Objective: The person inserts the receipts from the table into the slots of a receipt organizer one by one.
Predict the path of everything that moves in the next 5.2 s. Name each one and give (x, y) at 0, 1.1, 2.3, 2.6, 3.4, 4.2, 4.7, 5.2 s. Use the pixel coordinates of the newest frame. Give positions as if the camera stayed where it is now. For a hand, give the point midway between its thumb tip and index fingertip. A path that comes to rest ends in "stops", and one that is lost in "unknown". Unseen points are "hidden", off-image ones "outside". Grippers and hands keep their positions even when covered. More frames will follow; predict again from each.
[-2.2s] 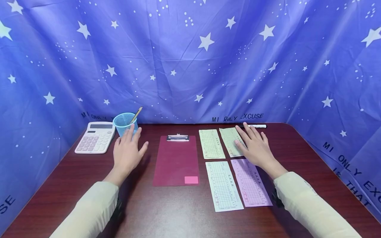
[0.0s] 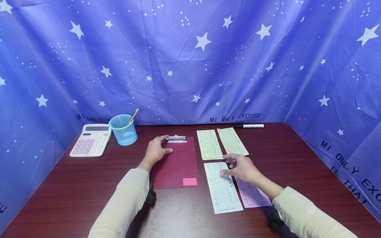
dark red clipboard: (174, 162) (176, 164) (176, 164) (176, 165) (175, 167) (175, 169) stops

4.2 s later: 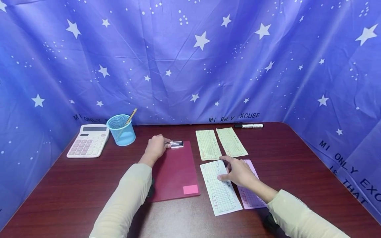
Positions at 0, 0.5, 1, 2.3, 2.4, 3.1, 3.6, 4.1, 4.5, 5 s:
white receipt: (220, 187) (221, 187) (221, 187) (220, 186) (217, 182) (211, 186) (207, 182) (198, 184) (195, 186) (195, 187)
right hand: (222, 169) (222, 168) (223, 169) (224, 172) (225, 172) (214, 175) (206, 169) (192, 175) (188, 175) (206, 178)

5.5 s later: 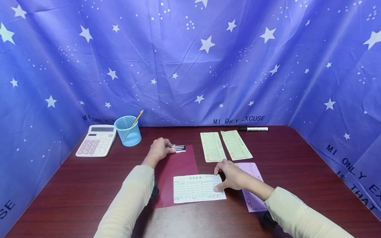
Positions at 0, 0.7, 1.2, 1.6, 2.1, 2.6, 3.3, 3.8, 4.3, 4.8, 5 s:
white receipt: (199, 188) (199, 186) (202, 182) (193, 177) (182, 176) (176, 176) (175, 171) (175, 166) (175, 164) stops
right hand: (218, 185) (219, 187) (221, 177) (216, 171) (201, 171) (196, 174) (196, 169) (195, 165) (194, 163) (194, 161) (194, 160)

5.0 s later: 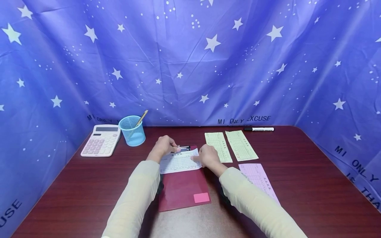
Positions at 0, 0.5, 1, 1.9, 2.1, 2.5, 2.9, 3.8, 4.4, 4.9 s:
right hand: (198, 160) (197, 159) (197, 157) (197, 157) (197, 158) (197, 157) (197, 157) (198, 157) (200, 155) (213, 153)

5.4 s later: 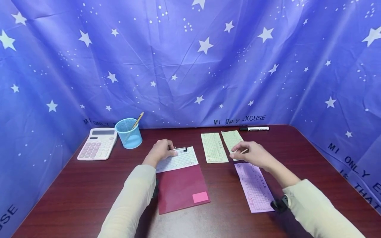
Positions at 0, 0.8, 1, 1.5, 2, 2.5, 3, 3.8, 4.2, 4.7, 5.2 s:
pink receipt: (254, 187) (254, 187) (258, 188) (258, 186) (256, 184) (251, 183) (253, 183) (253, 168) (240, 162) (211, 162) (188, 169)
right hand: (234, 154) (265, 175) (263, 181) (266, 191) (265, 191) (262, 186) (264, 188) (269, 169) (255, 160) (227, 159) (204, 164)

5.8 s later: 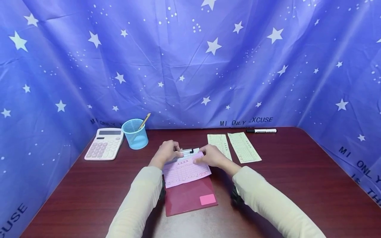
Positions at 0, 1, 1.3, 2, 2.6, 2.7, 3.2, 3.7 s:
pink receipt: (186, 170) (183, 166) (183, 164) stops

